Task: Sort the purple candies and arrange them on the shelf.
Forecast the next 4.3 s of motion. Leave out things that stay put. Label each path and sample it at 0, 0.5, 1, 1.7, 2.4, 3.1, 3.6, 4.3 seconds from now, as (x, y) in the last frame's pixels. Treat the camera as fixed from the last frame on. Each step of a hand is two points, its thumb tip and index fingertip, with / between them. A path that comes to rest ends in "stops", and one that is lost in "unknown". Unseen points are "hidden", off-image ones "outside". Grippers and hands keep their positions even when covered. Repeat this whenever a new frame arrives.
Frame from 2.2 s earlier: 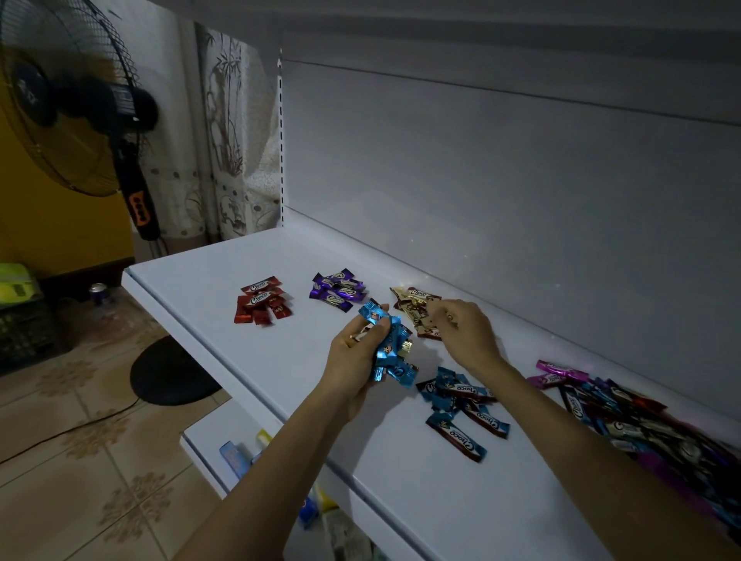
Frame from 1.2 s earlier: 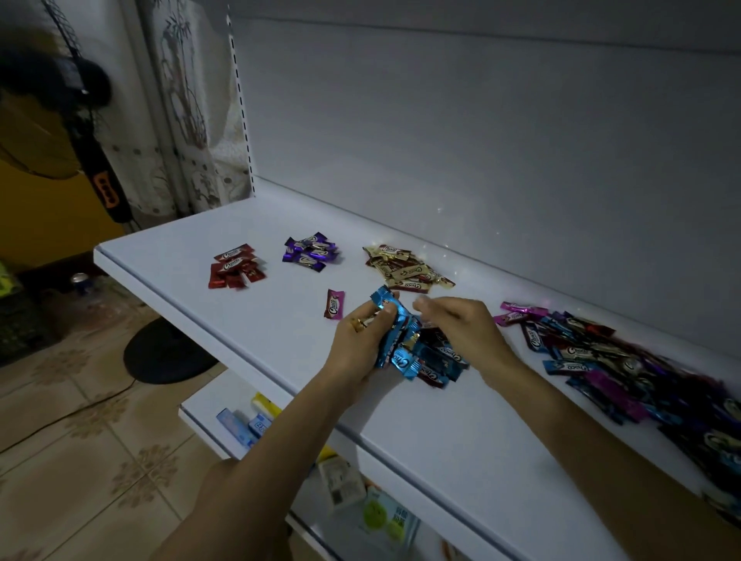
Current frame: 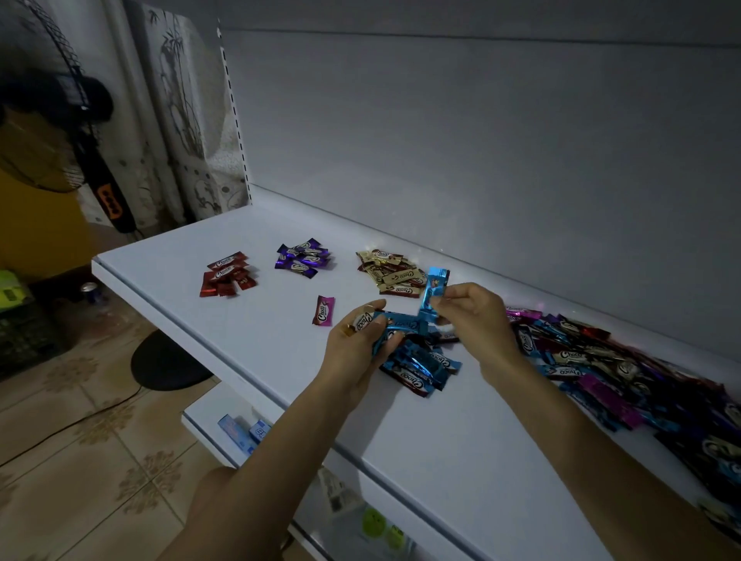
handful of mixed candies: (391, 326) (396, 341) (402, 356) (364, 327) (406, 343) (377, 326) (364, 310) (378, 329)
blue candy packet: (433, 294) (415, 328) hidden hidden hidden hidden hidden hidden
gold candy packet: hidden hidden (425, 351) (408, 269) hidden hidden hidden hidden
gold candy packet: (362, 320) (370, 329) (372, 346) (344, 317) (405, 326) (435, 338) (386, 270) hidden
blue candy packet: hidden hidden hidden hidden hidden (375, 311) (361, 291) hidden
left hand: (384, 319)/(389, 303) (392, 322)/(401, 306) (397, 334)/(408, 320) (364, 307)/(375, 289) (436, 326)/(448, 326) (373, 319)/(386, 316) (363, 301)/(371, 305) (367, 306)/(379, 286)
right hand: (430, 298)/(434, 295) (428, 320)/(424, 319) (444, 339)/(438, 335) (421, 267)/(422, 261) (418, 314)/(407, 309) (447, 337)/(442, 331) (390, 255)/(386, 270) (381, 332)/(374, 296)

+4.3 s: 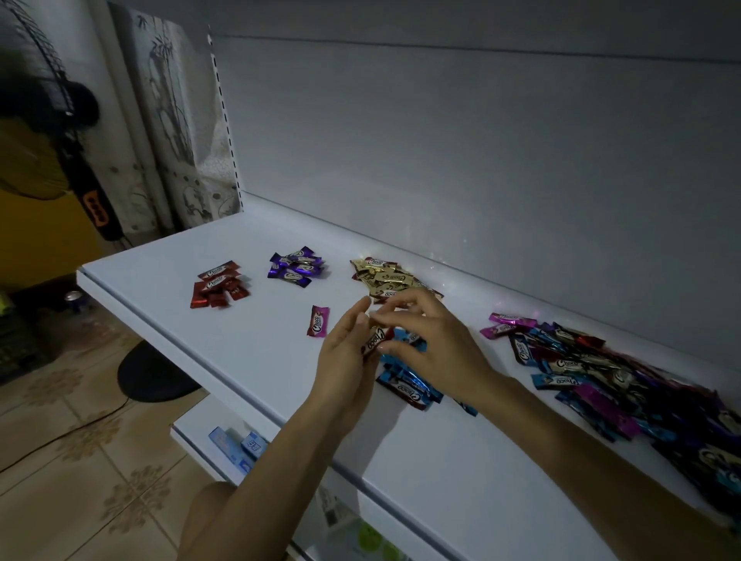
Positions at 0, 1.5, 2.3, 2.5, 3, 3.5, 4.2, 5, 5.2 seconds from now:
handful of mixed candies: hidden (624, 392) (620, 362) (598, 361) (423, 329) (204, 322) (190, 313) (302, 323) (309, 326)
red candy packet: hidden hidden hidden hidden (478, 288) (267, 289) hidden hidden hidden
gold candy packet: hidden hidden (659, 352) (644, 347) (417, 315) (226, 288) (205, 277) (365, 277) (403, 264)
purple candy packet: hidden hidden (649, 361) (631, 361) (449, 323) (217, 305) (205, 291) (320, 308) (327, 315)
left hand: (363, 317)/(374, 296) (669, 430)/(656, 373) (630, 342)/(617, 364) (605, 342)/(605, 351) (430, 304)/(435, 311) (190, 300)/(200, 309) (181, 284)/(190, 291) (302, 298)/(306, 292) (309, 306)/(316, 300)
right hand: (377, 343)/(370, 306) (690, 415)/(676, 393) (681, 409)/(675, 393) (692, 380)/(661, 357) (466, 310)/(459, 296) (277, 299)/(274, 296) (200, 269)/(207, 277) (379, 271)/(376, 274) (411, 272)/(409, 275)

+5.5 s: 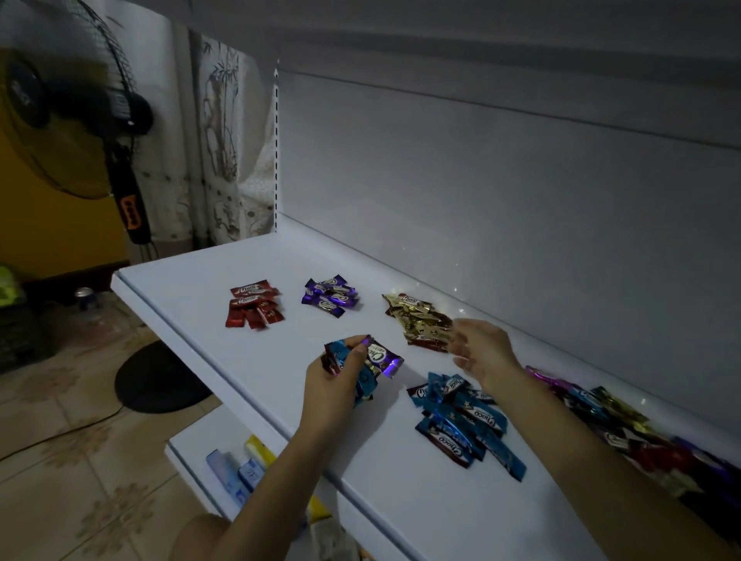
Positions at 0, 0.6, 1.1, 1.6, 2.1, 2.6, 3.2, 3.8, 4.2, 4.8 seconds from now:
handful of mixed candies: (360, 364) (308, 344) (306, 348) (316, 359) (345, 340) (340, 368) (326, 372) (343, 359) (352, 361) (333, 369)
purple candy packet: (382, 356) (351, 302) (322, 306) stops
gold candy packet: hidden (324, 330) (323, 336) (382, 314) hidden hidden hidden hidden hidden hidden
gold candy packet: hidden hidden hidden hidden (369, 330) (445, 317) hidden hidden hidden hidden
gold candy packet: hidden hidden hidden hidden hidden hidden (345, 355) (364, 342) (380, 347) (451, 324)
left hand: (362, 342)/(370, 336) (319, 328)/(316, 316) (317, 336)/(313, 316) (330, 350)/(330, 330) (364, 316)/(357, 315) (348, 345)/(353, 333) (336, 350)/(341, 331) (359, 353)/(346, 330) (368, 356)/(371, 342) (351, 352)/(356, 350)
right hand: (450, 326)/(450, 327) (357, 303)/(355, 302) (328, 285)/(328, 314) (399, 315)/(395, 317) (385, 330)/(379, 330) (456, 324)/(458, 304) (343, 365)/(347, 357) (377, 336)/(376, 331) (387, 354)/(381, 349) (465, 328)/(463, 322)

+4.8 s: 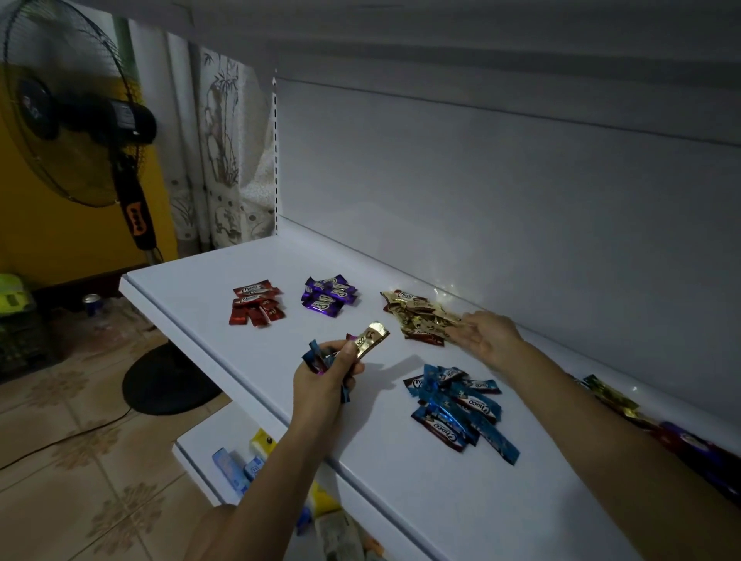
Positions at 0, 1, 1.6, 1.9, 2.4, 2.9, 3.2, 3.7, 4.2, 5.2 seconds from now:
handful of mixed candies: (332, 361) (353, 360) (341, 360) (365, 362) (409, 390) (404, 381) (413, 395) (412, 393) hidden hidden
gold candy packet: (368, 340) (460, 314) hidden hidden hidden hidden hidden hidden hidden hidden
blue candy packet: hidden hidden (334, 348) (376, 343) (475, 401) hidden hidden hidden hidden hidden
blue candy packet: hidden hidden hidden hidden (424, 383) (422, 369) (440, 387) (464, 400) hidden hidden
blue candy packet: hidden hidden hidden hidden hidden hidden hidden (423, 387) (458, 390) hidden
pink candy packet: hidden hidden hidden hidden hidden hidden hidden (393, 405) (359, 382) (375, 345)
left hand: (349, 344)/(354, 343) (358, 338)/(365, 341) (351, 338)/(368, 341) (380, 356)/(391, 368) (435, 392)/(418, 391) (415, 382)/(424, 376) (433, 392)/(441, 387) (430, 390)/(413, 343) (377, 380)/(374, 343) (345, 328)/(354, 322)
right hand: (460, 321)/(459, 316) (469, 314)/(469, 314) (352, 376)/(345, 347) (373, 368)/(378, 348) (476, 428)/(479, 406) (447, 380)/(440, 370) (445, 367)/(441, 370) (465, 361)/(461, 367) (456, 381)/(460, 381) (368, 350)/(371, 340)

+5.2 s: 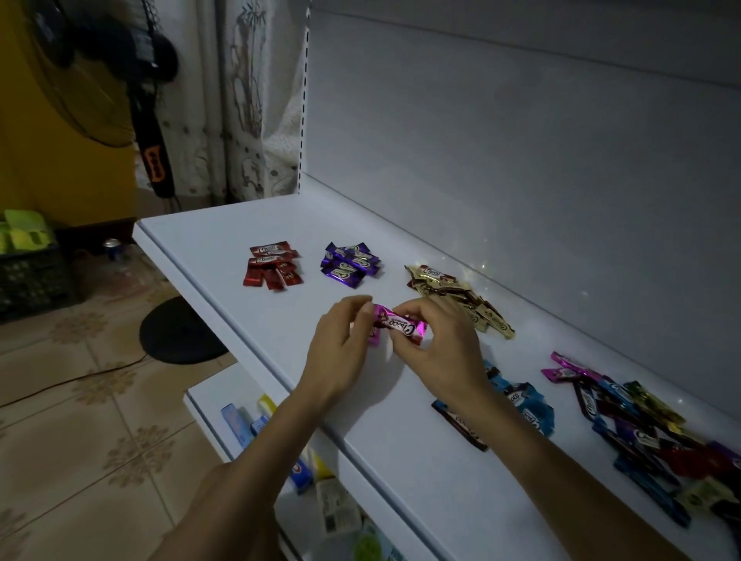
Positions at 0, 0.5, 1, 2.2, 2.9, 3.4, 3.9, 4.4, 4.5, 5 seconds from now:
pink candy packet: (399, 324) (373, 306) (368, 316) (359, 315) stops
handful of mixed candies: hidden hidden hidden (630, 426) (696, 457) (673, 448) (713, 437) outside outside (738, 450)
left hand: (368, 301)/(377, 296) (350, 300)/(366, 309) (361, 328)/(350, 290) (682, 433)/(614, 378) (712, 503)/(699, 430) (694, 448)/(674, 442) (729, 417)/(718, 437) outside outside (737, 447)/outside
right hand: (391, 328)/(395, 318) (372, 316)/(371, 295) (358, 325)/(365, 309) outside outside outside outside outside outside outside

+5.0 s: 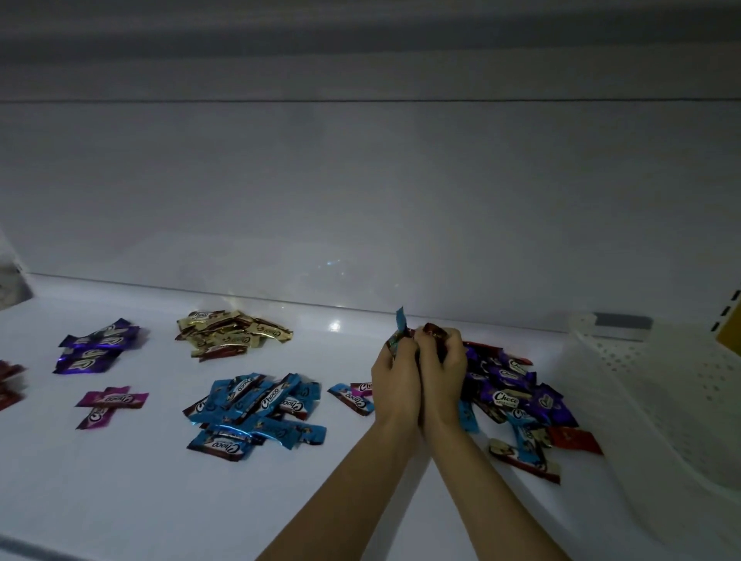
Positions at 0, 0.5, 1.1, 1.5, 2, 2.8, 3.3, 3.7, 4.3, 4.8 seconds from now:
handful of mixed candies: (415, 345) (385, 346) (160, 375) (141, 390) (144, 395) (150, 401) (157, 413) (132, 404) (94, 397) (114, 398)
gold candy packet: hidden hidden (184, 328) (228, 322) hidden hidden hidden hidden hidden hidden
blue candy packet: (401, 322) (374, 323) (134, 346) (128, 350) (128, 355) (143, 359) (274, 418) hidden hidden hidden
blue candy packet: hidden hidden (180, 397) (156, 420) (161, 418) (169, 418) (178, 431) (147, 406) (132, 393) (173, 372)
left hand: (412, 343)/(429, 345) (392, 346)/(403, 345) (154, 362)/(161, 358) (138, 367)/(152, 363) (137, 369)/(153, 365) (142, 363)/(161, 364) (146, 365)/(157, 363) (113, 370)/(130, 366) (92, 370)/(107, 373) (93, 370)/(113, 370)
right hand: (419, 334)/(417, 335) (401, 339)/(397, 331) (189, 328)/(177, 338) (229, 315)/(234, 315) (141, 381)/(161, 372) (137, 350)/(133, 349) (242, 432)/(257, 406) (128, 429)/(128, 399) (121, 384)/(120, 368) (173, 340)/(172, 341)

